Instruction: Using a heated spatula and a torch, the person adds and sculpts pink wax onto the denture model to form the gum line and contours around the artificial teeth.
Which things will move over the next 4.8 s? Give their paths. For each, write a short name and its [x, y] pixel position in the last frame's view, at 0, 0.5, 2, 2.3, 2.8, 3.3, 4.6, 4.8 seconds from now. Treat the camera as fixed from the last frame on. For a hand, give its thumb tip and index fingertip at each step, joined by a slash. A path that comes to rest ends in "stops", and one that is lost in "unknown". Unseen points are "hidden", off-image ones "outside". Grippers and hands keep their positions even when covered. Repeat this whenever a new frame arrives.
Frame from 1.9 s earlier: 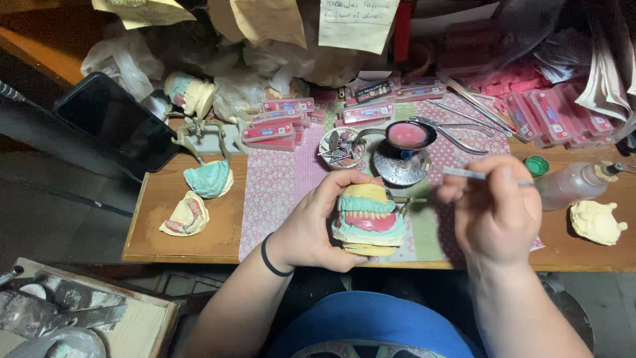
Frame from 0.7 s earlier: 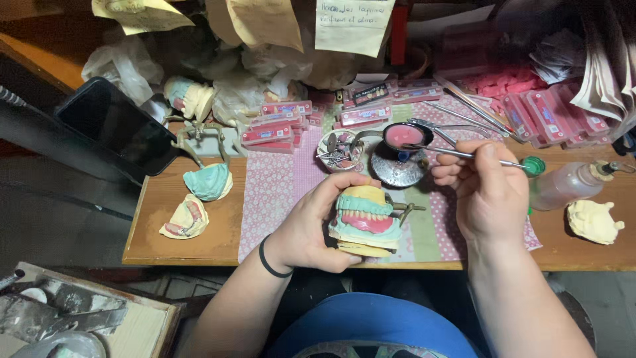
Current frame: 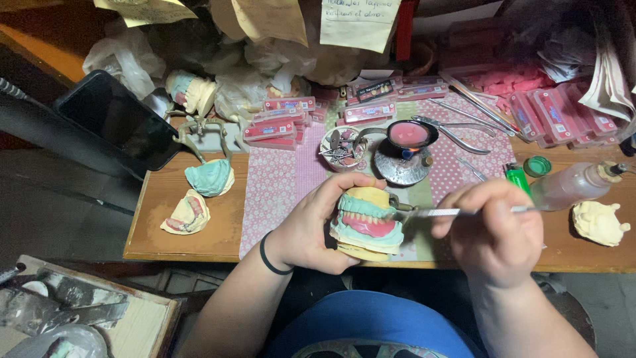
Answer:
metal wax spatula: [462, 212] [466, 245] [453, 233] [467, 233] [472, 221] [473, 212] [490, 169] [444, 196]
lower denture model with pink wax gums: [367, 232] [366, 237] [363, 240] [362, 243] [363, 244] [364, 245] [364, 236] [368, 237]
left hand: [360, 257]/[369, 183] [361, 260]/[371, 185] [363, 265]/[373, 190] [356, 264]/[373, 191] [354, 265]/[373, 193] [353, 266]/[374, 194] [365, 262]/[356, 184] [369, 260]/[357, 186]
right hand: [492, 205]/[464, 209] [479, 244]/[453, 241] [472, 225]/[445, 228] [482, 228]/[460, 228] [481, 216]/[469, 211] [480, 207]/[471, 200] [512, 183]/[493, 158] [412, 269]/[435, 221]

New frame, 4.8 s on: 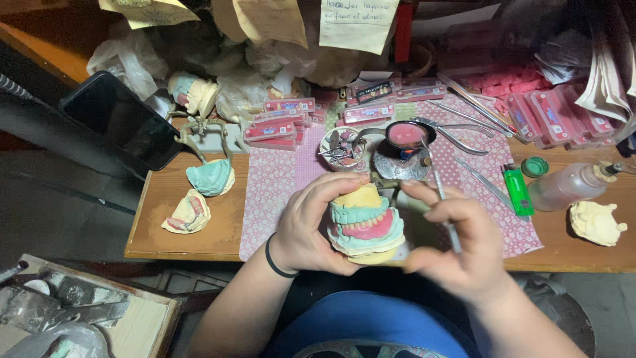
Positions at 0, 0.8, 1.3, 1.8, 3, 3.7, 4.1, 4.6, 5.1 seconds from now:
metal wax spatula: [441, 194] [424, 212] [421, 218] [423, 233] [442, 216] [469, 157] [469, 156] [441, 241] [443, 267]
lower denture model with pink wax gums: [367, 235] [375, 235] [374, 240] [373, 245] [386, 253] [377, 230] stops
metal articulator with teal upper cast: [361, 207] [370, 209] [372, 211] [367, 217] [385, 222] [377, 204] stops
left hand: [368, 258]/[356, 184] [387, 256]/[362, 192] [389, 266]/[353, 210] [375, 282]/[342, 233] [381, 255]/[375, 201] [355, 229]/[366, 186] [357, 228]/[367, 186] [344, 232]/[368, 186] [344, 231]/[367, 185]
right hand: [410, 267]/[433, 219] [386, 264]/[418, 223] [378, 264]/[413, 223] [375, 283]/[410, 224] [396, 268]/[426, 236] [478, 149]/[464, 150] [478, 147]/[462, 148] [442, 243]/[426, 232] [441, 273]/[420, 261]

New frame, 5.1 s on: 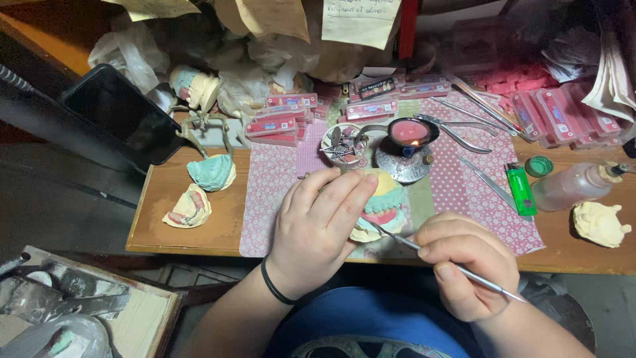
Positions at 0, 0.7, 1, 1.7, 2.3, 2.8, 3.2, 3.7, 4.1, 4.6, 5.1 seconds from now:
metal wax spatula: [447, 263] [478, 153] [473, 192] [456, 248] [480, 149] [448, 219] [451, 233] [488, 149] [491, 150] [449, 224] [482, 209]
left hand: [347, 225]/[371, 178] [352, 219]/[367, 172] [353, 217]/[369, 172] [366, 218]/[368, 172] [354, 215]/[368, 170] [361, 221]/[368, 170] [368, 217]/[367, 169] [369, 222]/[366, 170] [367, 222]/[366, 170] [361, 231]/[369, 172] [361, 232]/[369, 173]
right hand: [445, 268]/[424, 256] [480, 143]/[469, 144] [494, 188]/[474, 188] [453, 251]/[436, 244] [483, 138]/[473, 140] [448, 217]/[434, 213] [454, 238]/[441, 229] [491, 138]/[478, 140] [500, 140]/[484, 141] [453, 227]/[438, 220] [479, 209]/[465, 207]

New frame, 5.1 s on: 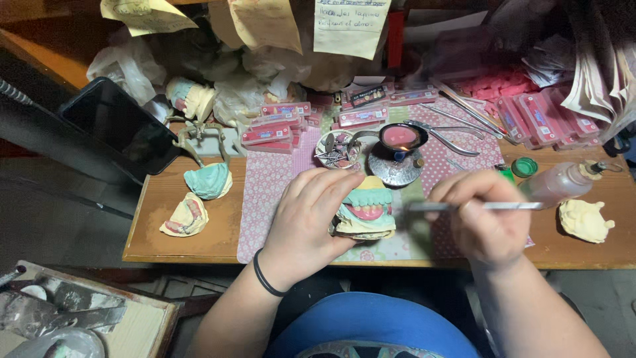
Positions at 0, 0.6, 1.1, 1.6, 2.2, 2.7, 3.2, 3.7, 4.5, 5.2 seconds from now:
metal wax spatula: [467, 207] [467, 148] [445, 211] [459, 218] [478, 188] [462, 149] [461, 204] [464, 211] [467, 224] [450, 244]
lower denture model with pink wax gums: [366, 218] [366, 218] [366, 220] [363, 223] stops
metal articulator with teal upper cast: [368, 194] [369, 194] [369, 197] [368, 201] [368, 203] [368, 204] [372, 210] stops
left hand: [354, 234]/[360, 176] [361, 235]/[362, 176] [360, 248]/[366, 180] [361, 257]/[366, 186] [353, 258]/[367, 189] [355, 262]/[369, 191] [357, 268]/[377, 197] [357, 270]/[379, 198] [357, 268]/[377, 197] [362, 266]/[377, 193]
right hand: [464, 206]/[451, 206] [469, 137]/[460, 141] [453, 202]/[436, 207] [463, 221]/[449, 212] [482, 185]/[469, 186] [469, 138]/[458, 142] [473, 193]/[454, 198] [467, 209]/[454, 206] [462, 225]/[450, 222] [438, 249]/[422, 237]

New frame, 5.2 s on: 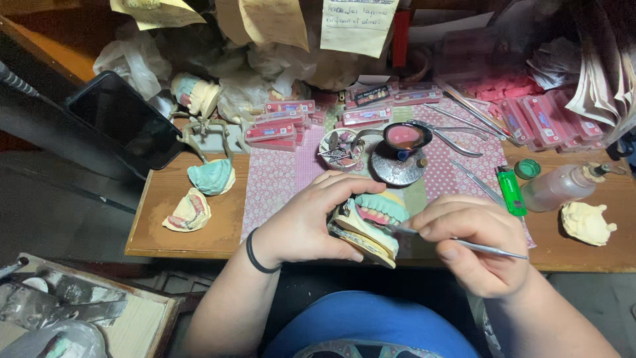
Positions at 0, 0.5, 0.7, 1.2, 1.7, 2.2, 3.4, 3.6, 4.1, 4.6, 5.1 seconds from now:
metal wax spatula: [454, 242] [442, 260] [423, 262] [423, 254] [487, 155] [453, 173] [460, 197] [460, 198] stops
lower denture model with pink wax gums: [369, 223] [370, 221] [369, 219] [369, 218] [363, 218] [357, 215] [356, 218] [356, 220] [347, 226] [349, 231] [346, 232]
metal articulator with teal upper cast: [380, 203] [379, 201] [378, 198] [377, 196] [367, 195] [361, 191] [359, 194] [359, 196] [346, 200] [345, 205] [334, 210]
round silver alcohol burner: [399, 166] [399, 166] [399, 166] [399, 166] [399, 166] [398, 166] [397, 181] stops
left hand: [366, 262]/[381, 190] [374, 253]/[379, 188] [370, 245]/[376, 183] [366, 239]/[371, 173] [353, 239]/[355, 172] [360, 232]/[345, 171] [358, 234]/[342, 176] [358, 234]/[344, 178] [351, 235]/[337, 177] [356, 233]/[332, 193] [349, 260]/[329, 202]
right hand: [442, 246]/[426, 234] [425, 265]/[407, 243] [406, 267]/[393, 244] [411, 261]/[396, 239] [497, 150]/[491, 147] [469, 124]/[453, 157] [470, 206]/[458, 191] [470, 206]/[452, 194] [389, 246]/[382, 207] [350, 257]/[357, 194] [337, 258]/[348, 198]

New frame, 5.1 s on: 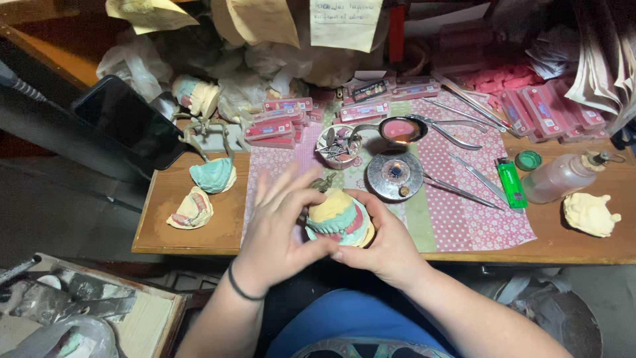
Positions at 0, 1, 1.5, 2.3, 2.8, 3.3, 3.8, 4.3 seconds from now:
metal wax spatula: [461, 193] [461, 193] [461, 193] [461, 193] [461, 193] [456, 195] [453, 189] [450, 177]
lower denture model with pink wax gums: [342, 229] [342, 235] [356, 234] [389, 231] [401, 231] [376, 205] [369, 199] [370, 230]
metal articulator with teal upper cast: [331, 207] [300, 201] [279, 199] [264, 191] stops
left hand: [343, 255]/[323, 199] [259, 177]/[297, 161] [231, 158]/[272, 152] [230, 141]/[226, 135] [382, 274]/[368, 184] [378, 236]/[368, 191] [367, 225]/[357, 184] [363, 258]/[360, 212]
right hand: [333, 255]/[345, 195] [337, 270]/[349, 204] [348, 267]/[374, 201] [365, 262]/[420, 208] [383, 249]/[443, 212] [460, 206]/[472, 203] [448, 212]/[461, 178] [456, 172]/[443, 169]

